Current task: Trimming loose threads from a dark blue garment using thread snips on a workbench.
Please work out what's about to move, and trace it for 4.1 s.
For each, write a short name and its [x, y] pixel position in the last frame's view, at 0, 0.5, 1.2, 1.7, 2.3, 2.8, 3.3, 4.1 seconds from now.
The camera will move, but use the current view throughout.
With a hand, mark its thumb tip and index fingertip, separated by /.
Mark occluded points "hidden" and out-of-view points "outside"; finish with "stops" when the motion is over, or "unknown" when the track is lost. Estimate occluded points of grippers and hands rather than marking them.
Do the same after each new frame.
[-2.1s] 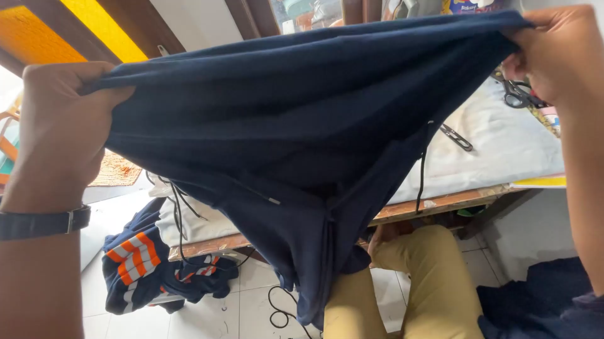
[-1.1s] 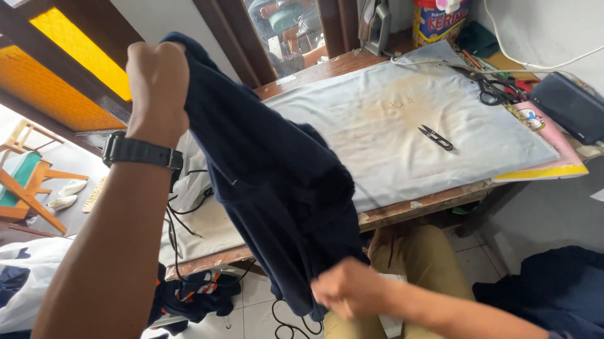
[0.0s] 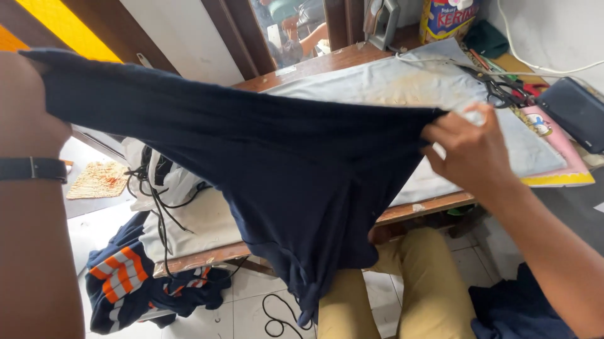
dark blue hooded garment: [297, 174] [323, 194] [327, 193] [324, 191] [338, 191] stops
small black thread snips: [444, 135] [444, 135] [437, 129] [334, 172] [399, 172] [357, 176] [364, 157] [361, 173]
left hand: [69, 123]/[48, 76] [266, 126]/[219, 99] [297, 167]/[295, 166] [282, 154]/[283, 159] [336, 182]/[333, 185] [327, 166]/[327, 172] [322, 175]/[320, 182] [335, 165]/[333, 169]
right hand: [424, 138]/[423, 135] [385, 141]/[382, 133] [440, 136]/[448, 130] [331, 176]/[335, 162] [397, 179]/[400, 174] [355, 186]/[366, 185] [357, 160]/[367, 169] [356, 181]/[364, 175]

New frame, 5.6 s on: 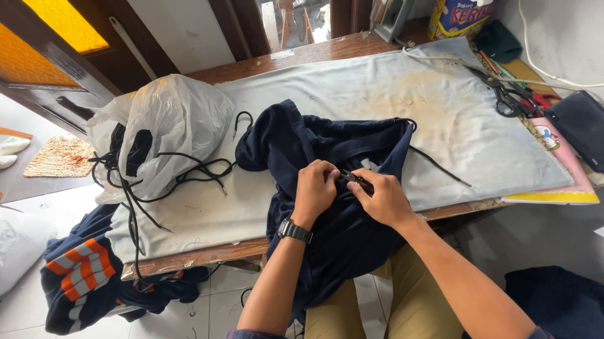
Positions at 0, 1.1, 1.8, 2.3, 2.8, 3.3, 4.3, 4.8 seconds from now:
left hand: [336, 171]/[337, 174] [336, 174]/[335, 180] [341, 176]/[339, 181] [339, 176]/[336, 182] [341, 175]/[337, 182] [342, 175]/[338, 181] [322, 195]/[311, 171] [344, 182]/[340, 180]

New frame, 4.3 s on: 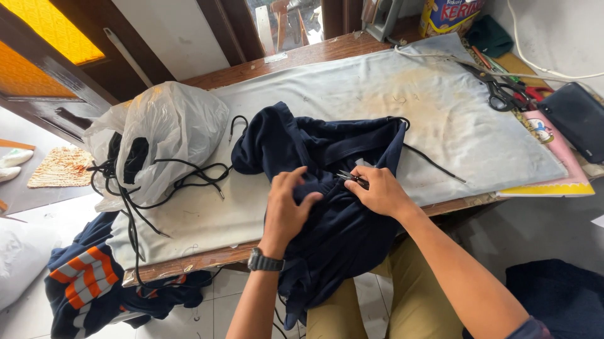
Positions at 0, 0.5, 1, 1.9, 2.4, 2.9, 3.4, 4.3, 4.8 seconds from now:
small black thread snips: [353, 178] [354, 177] [355, 176] [353, 183] [356, 182] [353, 182] [352, 185] [374, 169] [371, 170]
left hand: [318, 196]/[306, 172] [340, 183]/[336, 180] [335, 176]/[328, 183] [336, 174]/[329, 180] [336, 174]/[329, 181] [263, 170]/[265, 189] [309, 195]/[305, 192] [343, 184]/[332, 169] [341, 164]/[340, 167]
right hand: [348, 183]/[352, 187] [351, 181]/[353, 185] [351, 180]/[352, 183] [344, 188]/[345, 183] [344, 185]/[344, 183] [345, 190]/[348, 186] [339, 193]/[343, 188] [362, 170]/[362, 180] [371, 165]/[362, 162]

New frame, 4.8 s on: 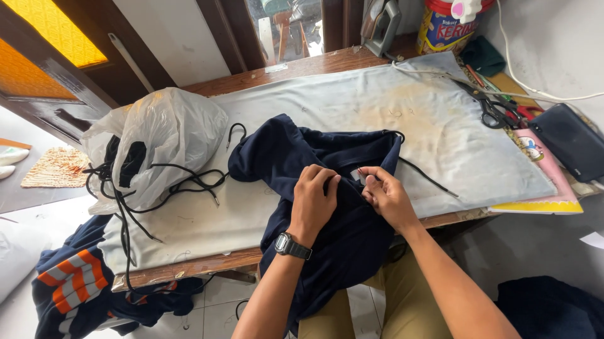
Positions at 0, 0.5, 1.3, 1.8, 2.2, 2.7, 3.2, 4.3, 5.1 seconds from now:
dark blue hooded garment: [335, 207] [334, 208] [334, 209] [330, 204] [337, 200] [346, 207] [350, 211] [351, 221] [359, 223]
small black thread snips: [366, 182] [361, 187] [364, 189] [394, 177] [439, 122] [398, 166] [386, 267] [402, 330] [483, 307]
left hand: [337, 175]/[336, 178] [335, 176]/[333, 178] [333, 206]/[324, 187] [309, 243]/[293, 234] [318, 272]/[311, 268] [365, 293]/[359, 289] [377, 301]/[373, 306] outside/[350, 331] [374, 293]/[352, 283]
right hand: [367, 177]/[358, 174] [352, 185]/[351, 185] [348, 194]/[351, 189] [381, 170]/[380, 169] [412, 120]/[412, 112] [377, 176]/[390, 182] [372, 274]/[385, 267] [384, 333]/[385, 319] [446, 299]/[465, 326]

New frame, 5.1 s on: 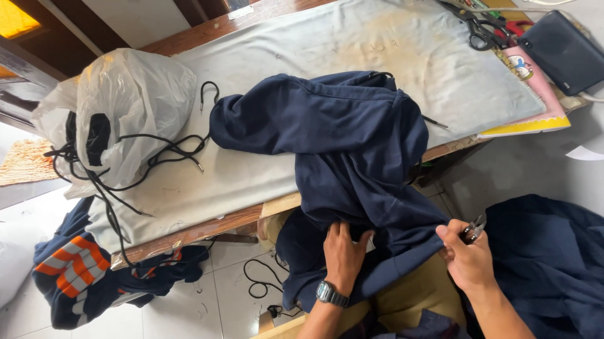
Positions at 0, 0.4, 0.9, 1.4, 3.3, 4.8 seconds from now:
dark blue hooded garment: [349, 169] [350, 175] [343, 170] [346, 166] [345, 172] [323, 170]
small black thread snips: [474, 229] [490, 218] [459, 200] [396, 233] [359, 241] [394, 59]
left hand: [370, 233]/[349, 228] [341, 229]/[341, 233] [319, 232]/[320, 242] [336, 195]/[355, 215] outside [273, 116]/[267, 107]
right hand: [439, 228]/[457, 248] [454, 213]/[473, 234] [432, 194]/[443, 208] [391, 248]/[386, 224] [358, 239]/[359, 234] [378, 65]/[387, 44]

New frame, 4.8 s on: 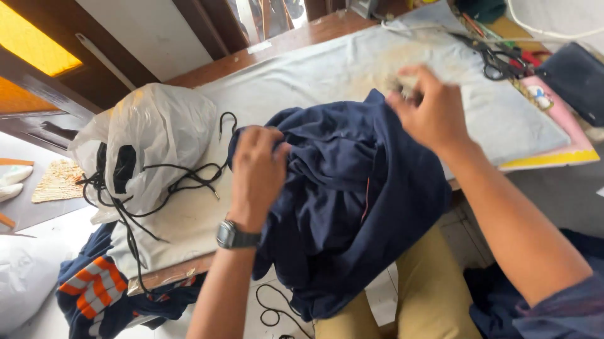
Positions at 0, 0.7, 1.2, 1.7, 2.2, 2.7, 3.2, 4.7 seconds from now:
small black thread snips: [406, 90] [358, 142] [368, 142] [383, 129] stops
left hand: [287, 145]/[281, 137] [317, 129]/[318, 136] [358, 144]/[360, 150] [408, 317]/[431, 303] [375, 223]/[380, 231] [264, 327]/[267, 318] [284, 295]/[281, 296] [199, 274]/[206, 268]
right hand: [390, 96]/[399, 77] [353, 147]/[354, 132] [360, 141]/[359, 133] [377, 129]/[373, 125] [376, 131]/[371, 130] [372, 131]/[368, 132] [372, 129]/[369, 126] [376, 131]/[373, 128]

